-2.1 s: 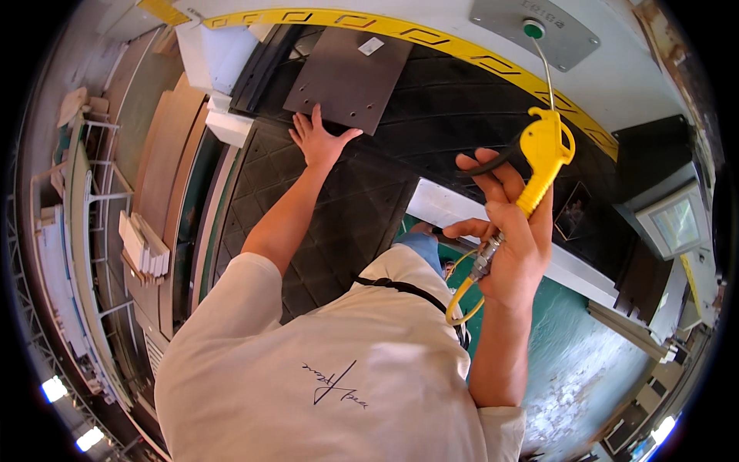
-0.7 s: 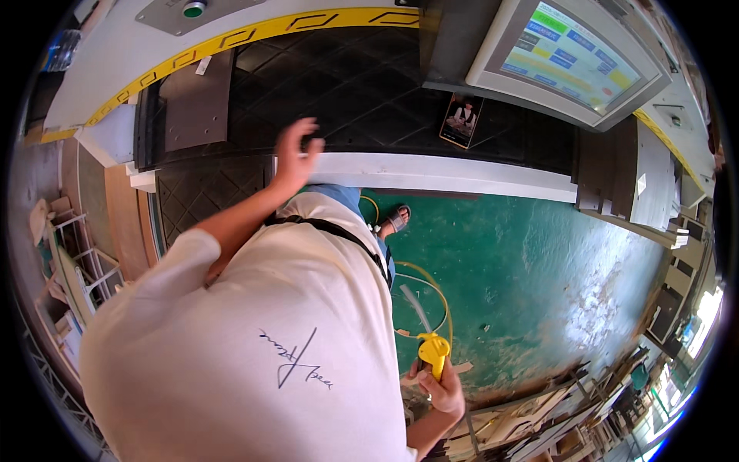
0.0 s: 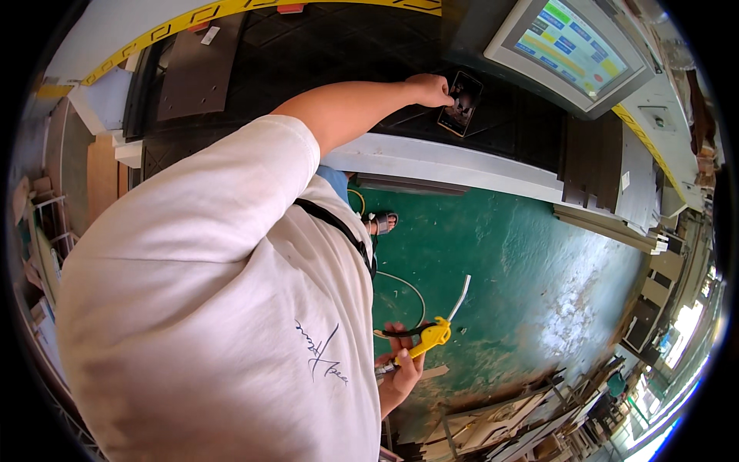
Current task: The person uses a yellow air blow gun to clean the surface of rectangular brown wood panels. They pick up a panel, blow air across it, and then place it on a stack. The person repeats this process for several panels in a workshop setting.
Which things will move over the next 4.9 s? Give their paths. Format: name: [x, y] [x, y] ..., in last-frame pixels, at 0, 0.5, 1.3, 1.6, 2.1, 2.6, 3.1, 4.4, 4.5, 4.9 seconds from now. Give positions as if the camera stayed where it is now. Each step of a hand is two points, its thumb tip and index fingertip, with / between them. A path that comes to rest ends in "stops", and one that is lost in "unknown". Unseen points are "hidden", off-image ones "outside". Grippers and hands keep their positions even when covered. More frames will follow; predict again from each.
yellow air blow gun: [434, 335] [446, 363] [421, 334] [419, 334] [447, 323] [418, 321] stops
right hand: [405, 347]/[422, 323] [432, 362]/[437, 351] [408, 341]/[406, 343] [408, 337]/[407, 341] [423, 321]/[420, 321] [400, 325]/[399, 322] stops

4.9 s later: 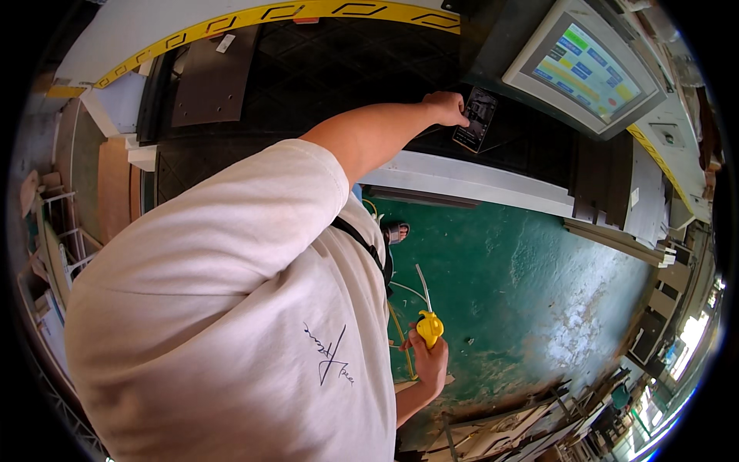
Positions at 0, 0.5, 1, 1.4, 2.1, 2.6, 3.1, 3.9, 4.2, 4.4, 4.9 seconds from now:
yellow air blow gun: [430, 328] [428, 328] [456, 338] [419, 273] [342, 157] [343, 118] [349, 141] [334, 175] [375, 170] [380, 166] [339, 155]
dark brown wood panel with white label: [214, 75] [214, 75] [214, 75] [214, 75] [237, 83] [261, 95] [259, 97] [260, 93] [255, 80] [256, 62] [261, 43]
left hand: [467, 125]/[457, 111] [467, 110]/[457, 108] [468, 109]/[457, 108] [294, 82]/[287, 74] [244, 152]/[242, 117] [236, 160]/[227, 132] [288, 143]/[261, 120] [291, 140]/[253, 125] [289, 119]/[246, 104] [283, 100]/[244, 81] [284, 70]/[246, 55]
right hand: [413, 330]/[413, 328] [413, 331]/[412, 327] [435, 337]/[434, 332] [410, 278]/[411, 276] [363, 166]/[343, 168] [344, 135]/[356, 113] [351, 160]/[364, 137] [347, 193]/[352, 167] [363, 205]/[361, 178] [371, 207]/[365, 176] [328, 212]/[326, 169]

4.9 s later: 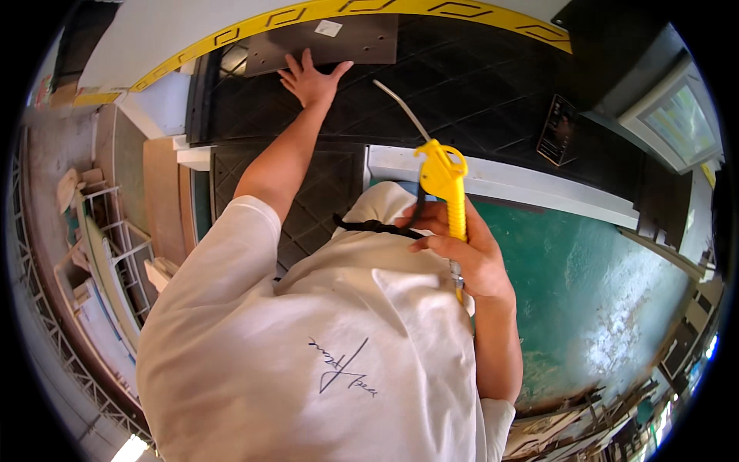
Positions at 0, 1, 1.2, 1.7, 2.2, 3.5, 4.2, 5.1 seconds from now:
yellow air blow gun: [443, 176] [416, 76] [412, 140] [457, 210] [540, 302] [507, 347] [490, 330] [490, 327]
left hand: [352, 64]/[306, 47] [356, 63]/[309, 49] [352, 64]/[306, 50] [349, 68]/[313, 58] [517, 127]/[511, 121] [543, 129]/[538, 117] stops
right hand: [434, 241]/[427, 188] [380, 180]/[395, 92] [395, 218]/[406, 147] [457, 238]/[454, 218] [517, 325]/[523, 305] [490, 363]/[490, 353] [473, 349]/[476, 334] [473, 347]/[475, 332]

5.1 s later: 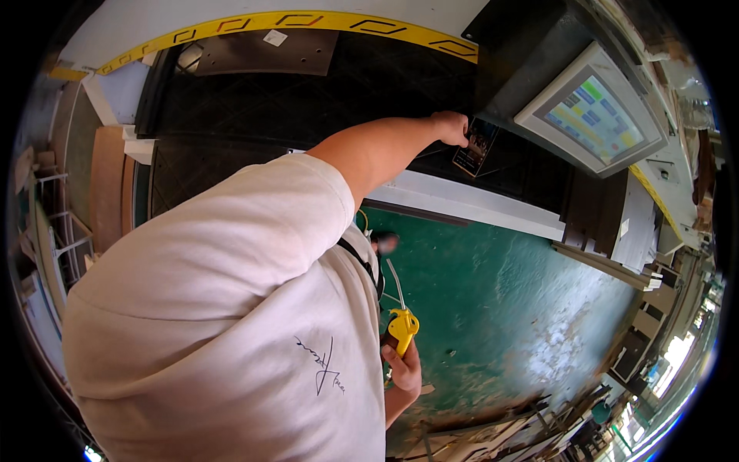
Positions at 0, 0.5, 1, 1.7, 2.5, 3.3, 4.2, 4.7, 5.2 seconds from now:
yellow air blow gun: [403, 327] [402, 326] [402, 325] [422, 332] [446, 331] [414, 335] [418, 315] [437, 248] [375, 202]
dark brown wood panel with white label: [268, 47] [268, 47] [268, 47] [268, 47] [268, 47] [268, 47] [268, 47] [268, 45] [281, 62]
left hand: [464, 146]/[461, 132] [464, 147]/[460, 132] [463, 147]/[459, 132] [465, 148]/[461, 133] [464, 147]/[461, 132] [464, 149]/[460, 132] [353, 85]/[348, 75] [334, 75]/[321, 49] [311, 120]/[304, 98]
right hand: [387, 345]/[389, 331] [386, 344]/[388, 333] [386, 343]/[388, 330] [402, 347]/[405, 337] [420, 341]/[428, 326] [395, 352]/[400, 333] [400, 332]/[403, 315] [407, 271]/[410, 253] [377, 212]/[369, 223]

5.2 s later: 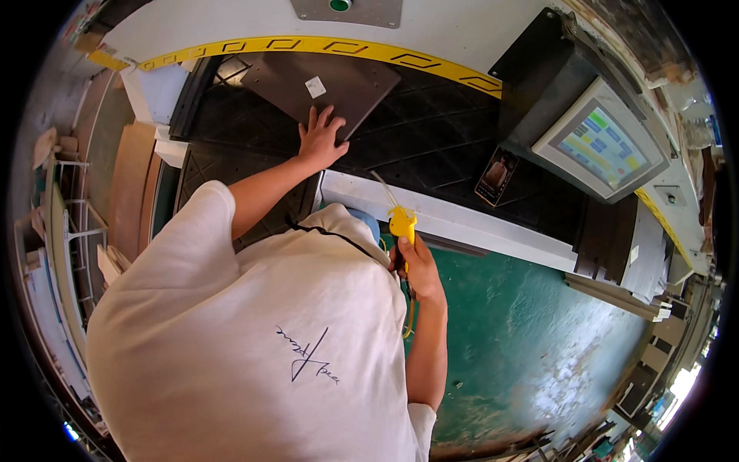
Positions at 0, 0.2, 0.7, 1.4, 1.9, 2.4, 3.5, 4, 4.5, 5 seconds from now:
yellow air blow gun: [402, 224] [384, 227] [359, 203] [354, 109] [352, 162] [343, 197] [357, 185] [304, 133] [332, 99] [343, 98]
dark brown wood panel with white label: [320, 85] [325, 105] [303, 110] [300, 109] [301, 111] [300, 107] [262, 87] stops
left hand: [344, 143]/[339, 122] [316, 169]/[310, 154] [294, 176]/[274, 148] [321, 176]/[299, 149] [321, 175]/[297, 148] [314, 170]/[289, 143] [266, 139]/[247, 113] stops
right hand: [403, 234]/[395, 244] [386, 241]/[390, 237] [362, 225]/[375, 212] [351, 128]/[367, 117] [357, 179]/[372, 172] [350, 214]/[361, 209] [356, 221]/[348, 193] [293, 199]/[293, 146] [295, 173]/[312, 110] [300, 164]/[324, 105]

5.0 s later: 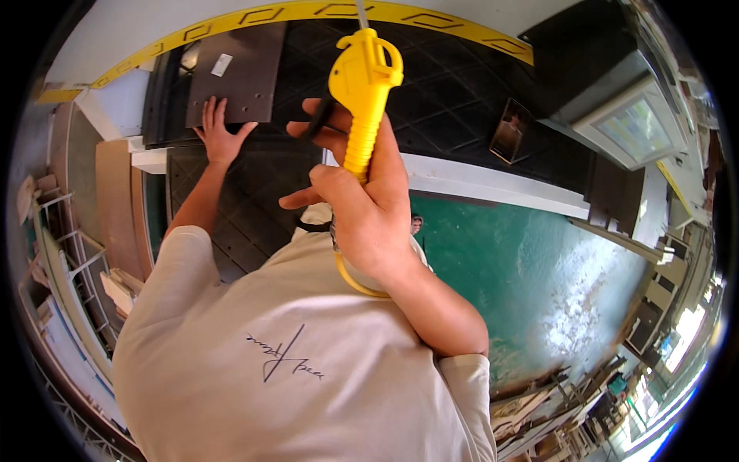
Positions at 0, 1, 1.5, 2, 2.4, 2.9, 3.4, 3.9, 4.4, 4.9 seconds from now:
yellow air blow gun: [365, 79] [406, 205] [460, 253] [481, 324] [474, 318] [501, 321] [459, 325] [462, 318] [461, 317] [456, 315]
left hand: [253, 121]/[225, 97] [250, 119]/[223, 96] [328, 116]/[323, 92] [494, 131]/[488, 110] [500, 110]/[486, 108] [496, 125]/[488, 116] [497, 135]/[487, 116] stops
right hand: [324, 173]/[339, 89] [407, 233]/[419, 205] [454, 277]/[457, 260] [466, 344]/[462, 326] [462, 336]/[461, 308] [491, 330]/[493, 312] [449, 341]/[445, 320] [450, 336]/[450, 310] [450, 334]/[448, 310] [446, 332]/[443, 311]

